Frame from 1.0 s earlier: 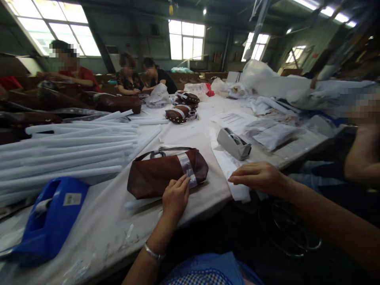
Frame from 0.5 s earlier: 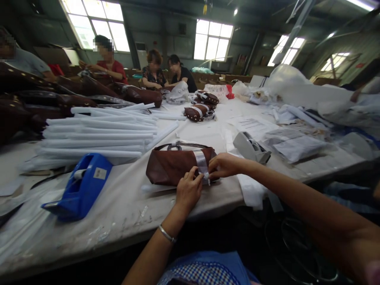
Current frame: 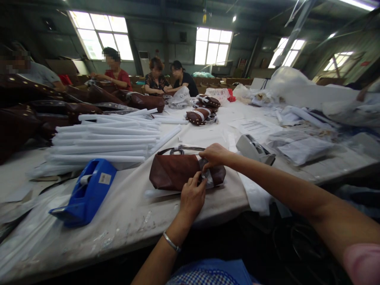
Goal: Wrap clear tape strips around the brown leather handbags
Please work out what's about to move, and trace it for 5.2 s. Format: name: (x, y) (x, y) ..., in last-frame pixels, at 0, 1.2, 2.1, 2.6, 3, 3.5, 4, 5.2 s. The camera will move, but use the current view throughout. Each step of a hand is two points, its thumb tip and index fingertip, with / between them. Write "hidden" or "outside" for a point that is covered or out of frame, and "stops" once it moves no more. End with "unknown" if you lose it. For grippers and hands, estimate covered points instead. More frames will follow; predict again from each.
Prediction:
brown leather handbag: (185, 170) (193, 171) (195, 171) (197, 171) (198, 176) (191, 172) (191, 172) (174, 149)
left hand: (203, 187)/(207, 179) (178, 187)/(186, 180) (165, 190)/(176, 177) (173, 193)/(178, 185) (180, 198)/(183, 190) (166, 199)/(181, 186) (167, 200)/(182, 187) (158, 177)/(152, 165)
right hand: (204, 166)/(205, 158) (197, 162)/(193, 156) unknown

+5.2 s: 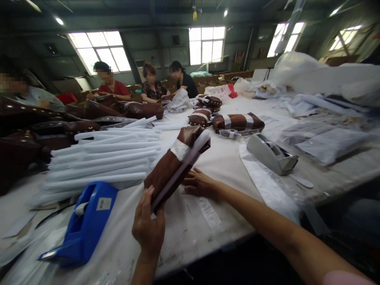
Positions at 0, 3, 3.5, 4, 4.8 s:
brown leather handbag: (176, 165) hidden hidden (216, 195) (227, 207)
clear plastic strip: (208, 211) hidden hidden hidden (197, 184)

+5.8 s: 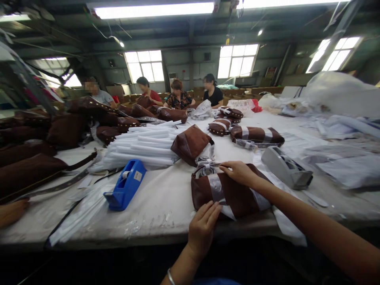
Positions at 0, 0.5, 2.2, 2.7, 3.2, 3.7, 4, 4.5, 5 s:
brown leather handbag: (232, 191) (232, 194) (237, 191) (233, 186) (232, 179) (233, 179) (234, 185) (232, 188) (230, 186)
clear plastic strip: (216, 188) (217, 190) (212, 191) (216, 185) (216, 178) (218, 175) (217, 185) (215, 188) (210, 182)
right hand: (220, 168)/(218, 170) (205, 167)/(210, 173) (219, 199)/(211, 189) (239, 240)/(226, 223) (239, 229)/(231, 220) (233, 232)/(221, 234) (228, 246)/(219, 247) (227, 236)/(219, 224) (212, 196)/(204, 184)

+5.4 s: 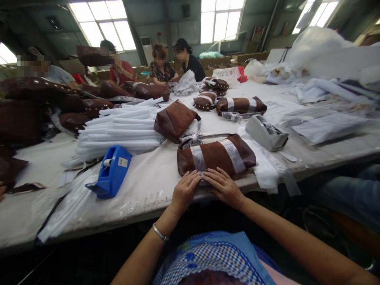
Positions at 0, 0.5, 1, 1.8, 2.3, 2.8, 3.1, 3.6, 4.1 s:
right hand: (209, 189)/(203, 177) (213, 184)/(206, 185) (212, 186)/(204, 185) (219, 199)/(211, 193) (210, 179)/(206, 176) (218, 200)/(206, 197) (213, 199)/(205, 196) (218, 198)/(208, 198) (207, 167)/(204, 169)

